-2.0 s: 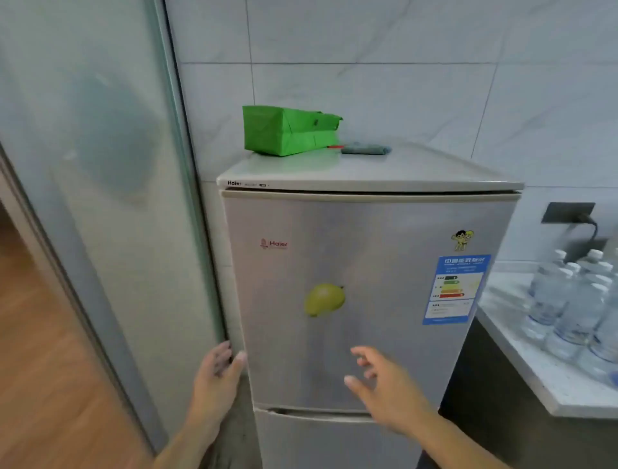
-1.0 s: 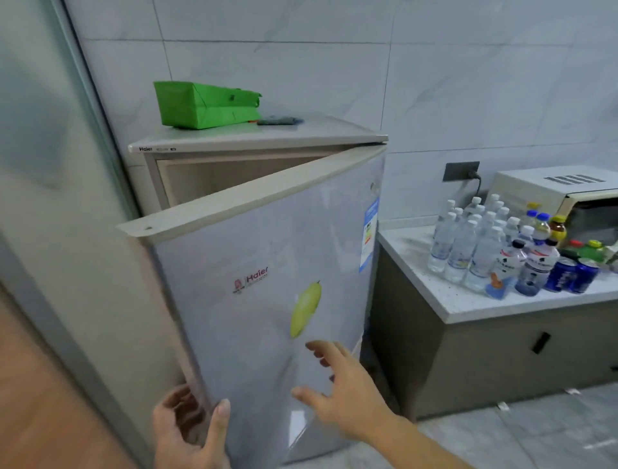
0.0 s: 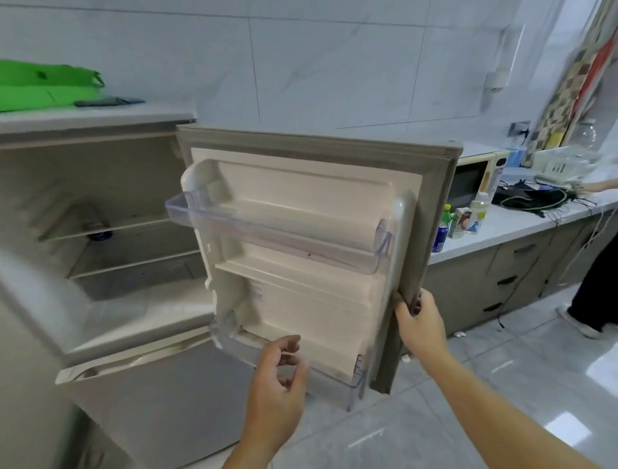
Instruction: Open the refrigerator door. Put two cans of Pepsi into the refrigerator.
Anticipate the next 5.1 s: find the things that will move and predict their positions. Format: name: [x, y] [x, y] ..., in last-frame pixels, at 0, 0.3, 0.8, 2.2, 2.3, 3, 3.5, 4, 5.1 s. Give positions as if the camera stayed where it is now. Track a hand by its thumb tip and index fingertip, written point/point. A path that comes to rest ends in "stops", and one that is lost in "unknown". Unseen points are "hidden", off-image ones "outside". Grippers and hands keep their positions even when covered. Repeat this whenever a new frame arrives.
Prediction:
upper refrigerator door: [304, 266] [300, 240] [292, 220] [401, 236] stops
blue Pepsi can: [421, 237] [421, 237] [421, 237] [421, 237] [421, 237] [425, 237] [446, 271] [453, 345] outside
blue Pepsi can: [439, 237] [439, 237] [439, 237] [439, 237] [439, 237] [441, 235] [465, 261] [466, 315] [209, 437]
left hand: [304, 361]/[300, 339] [356, 311]/[357, 294] [387, 284]/[384, 271] [437, 245]/[413, 236] [435, 242]/[410, 234] [437, 241]/[420, 232] [454, 266]/[433, 268] [454, 337]/[434, 338] outside
right hand: [394, 294]/[402, 292] [401, 251]/[401, 246] [386, 219]/[384, 220] [453, 240]/[458, 234] [449, 238]/[453, 230] [438, 242]/[437, 230] [461, 260]/[457, 259] [460, 313]/[448, 312] [192, 438]/[199, 419]

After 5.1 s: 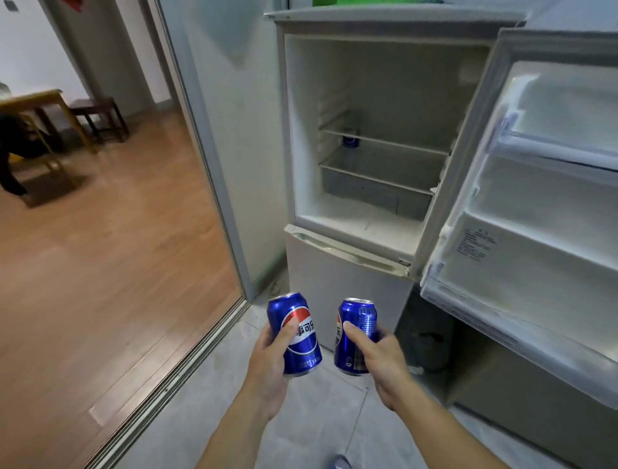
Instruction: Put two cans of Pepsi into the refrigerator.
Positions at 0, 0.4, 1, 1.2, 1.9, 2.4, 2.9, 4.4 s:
blue Pepsi can: [295, 335] [298, 222] [306, 163] [305, 157] [310, 157] [317, 151] [334, 149] [338, 142]
blue Pepsi can: [355, 337] [348, 229] [344, 155] [338, 149] [339, 131] [333, 122] [333, 122] hidden
left hand: [302, 324]/[299, 312] [305, 218]/[302, 215] [316, 164]/[311, 160] [314, 159]/[309, 155] [318, 160]/[314, 160] [326, 152]/[323, 154] [323, 157]/[323, 154] [349, 257]/[349, 257]
right hand: [345, 326]/[353, 318] [338, 227]/[347, 224] [333, 159]/[347, 152] [330, 157]/[343, 147] [335, 143]/[339, 144] [319, 173]/[326, 157] [323, 162]/[339, 149] [397, 272]/[402, 270]

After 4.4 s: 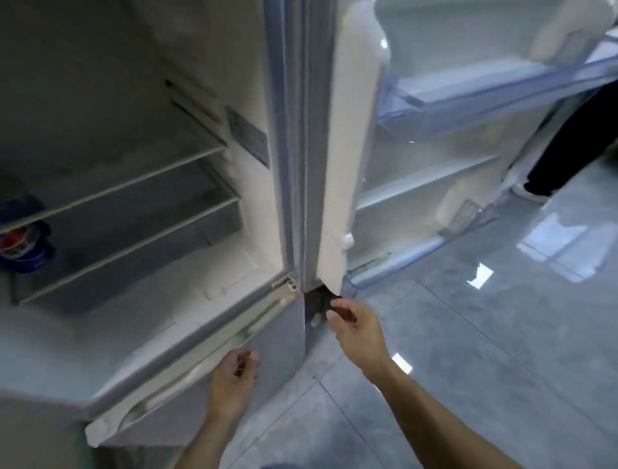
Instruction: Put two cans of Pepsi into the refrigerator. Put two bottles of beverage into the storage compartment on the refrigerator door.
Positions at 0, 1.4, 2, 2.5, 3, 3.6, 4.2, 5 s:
small cola bottle with red cap: hidden [461, 123] [461, 123] [461, 123] [461, 123] [461, 123] [470, 128] [522, 193]
small green bottle with yellow cap: hidden [472, 120] [472, 120] [472, 120] [472, 120] [472, 120] [478, 123] [513, 189]
left hand: [254, 356]/[256, 358] [463, 328]/[461, 332] [472, 286]/[475, 292] [480, 234]/[487, 238] [486, 162]/[474, 160] [479, 111]/[462, 104] [484, 120]/[477, 113] [527, 182]/[522, 175]
right hand: [329, 315]/[330, 308] outside [600, 286]/[605, 288] [574, 239]/[580, 242] [529, 196]/[530, 194] [492, 108]/[486, 94] [488, 113]/[487, 106] [536, 172]/[530, 166]

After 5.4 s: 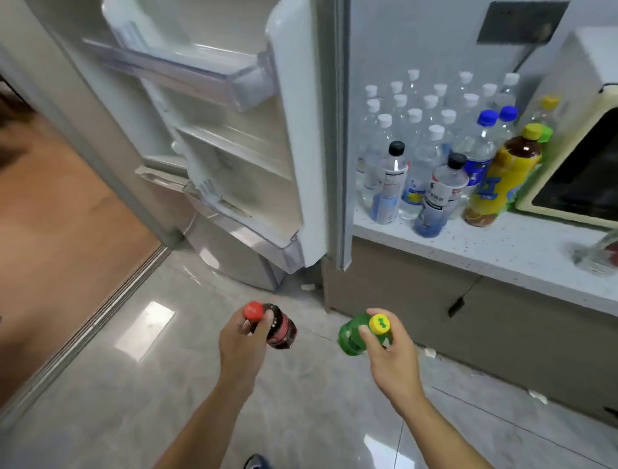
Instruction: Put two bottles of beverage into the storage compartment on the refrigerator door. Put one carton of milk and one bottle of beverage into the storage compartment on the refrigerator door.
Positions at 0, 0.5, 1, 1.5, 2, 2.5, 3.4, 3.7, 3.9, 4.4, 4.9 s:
small cola bottle with red cap: [273, 326] [147, 251] [164, 172] [195, 162] [201, 182] stops
small green bottle with yellow cap: [362, 334] [211, 252] [217, 187] [225, 189] stops
left hand: [271, 312]/[267, 303] [138, 243]/[129, 229] [162, 158]/[160, 148] [196, 149]/[196, 147] [195, 182]/[197, 161] [195, 214]/[190, 187] [271, 399]/[281, 391] [337, 365]/[343, 362] [389, 336]/[395, 333] [521, 291]/[529, 279] [606, 267]/[592, 235]
right hand: [362, 330]/[364, 315] [197, 253]/[194, 234] [205, 184]/[203, 166] [210, 175]/[213, 172] [210, 179]/[222, 174] [225, 228]/[240, 219] outside outside [448, 431]/[459, 433] [587, 344]/[598, 344] outside

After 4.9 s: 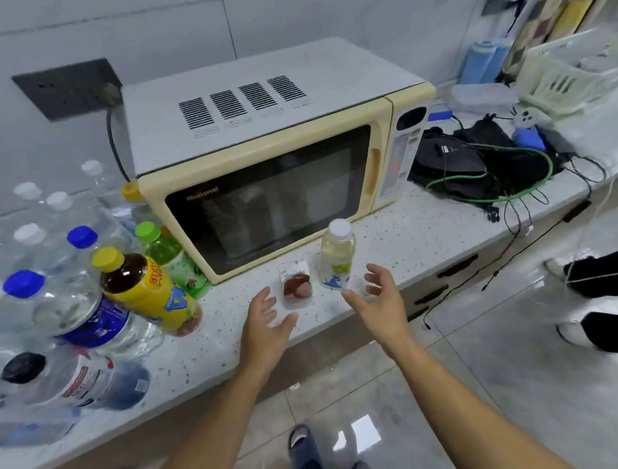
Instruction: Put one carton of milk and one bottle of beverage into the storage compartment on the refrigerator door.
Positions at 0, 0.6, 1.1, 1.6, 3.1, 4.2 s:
small white and brown milk carton: [295, 283] [291, 283] [263, 376] outside outside outside
pale drink bottle with white cap: [337, 254] [335, 253] [329, 326] outside outside outside
left hand: [296, 311]/[272, 285] [307, 294]/[291, 277] [262, 366]/[269, 359] outside outside outside
right hand: [341, 289]/[366, 264] [320, 271]/[337, 240] [318, 336]/[323, 311] outside outside outside

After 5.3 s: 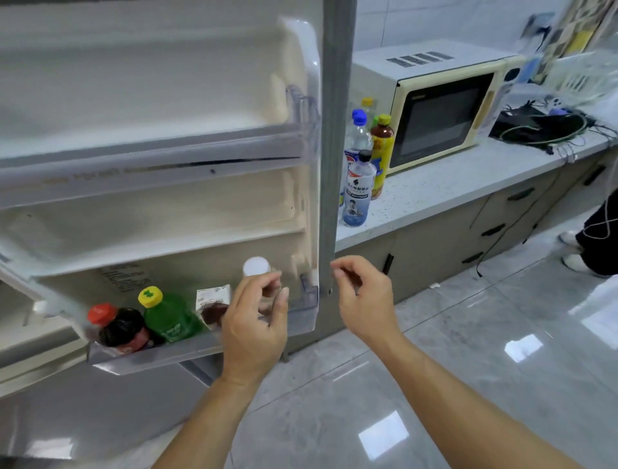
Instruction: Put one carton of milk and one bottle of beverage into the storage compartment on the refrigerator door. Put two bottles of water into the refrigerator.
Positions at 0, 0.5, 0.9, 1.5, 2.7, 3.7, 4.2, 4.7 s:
black-capped water bottle with pale blue label: [319, 199] [319, 199] [319, 199] [319, 199] [373, 237] outside outside outside
black-capped water bottle with dark blue base: [358, 190] [358, 190] [358, 190] [358, 190] [396, 212] outside outside outside
left hand: [280, 290]/[277, 276] [413, 288]/[412, 267] [420, 264]/[427, 272] [345, 202]/[312, 206] [386, 220]/[367, 217] outside outside outside
right hand: [341, 272]/[331, 268] [472, 284]/[471, 285] [452, 259]/[454, 267] [389, 200]/[395, 186] [399, 214]/[396, 194] outside outside outside

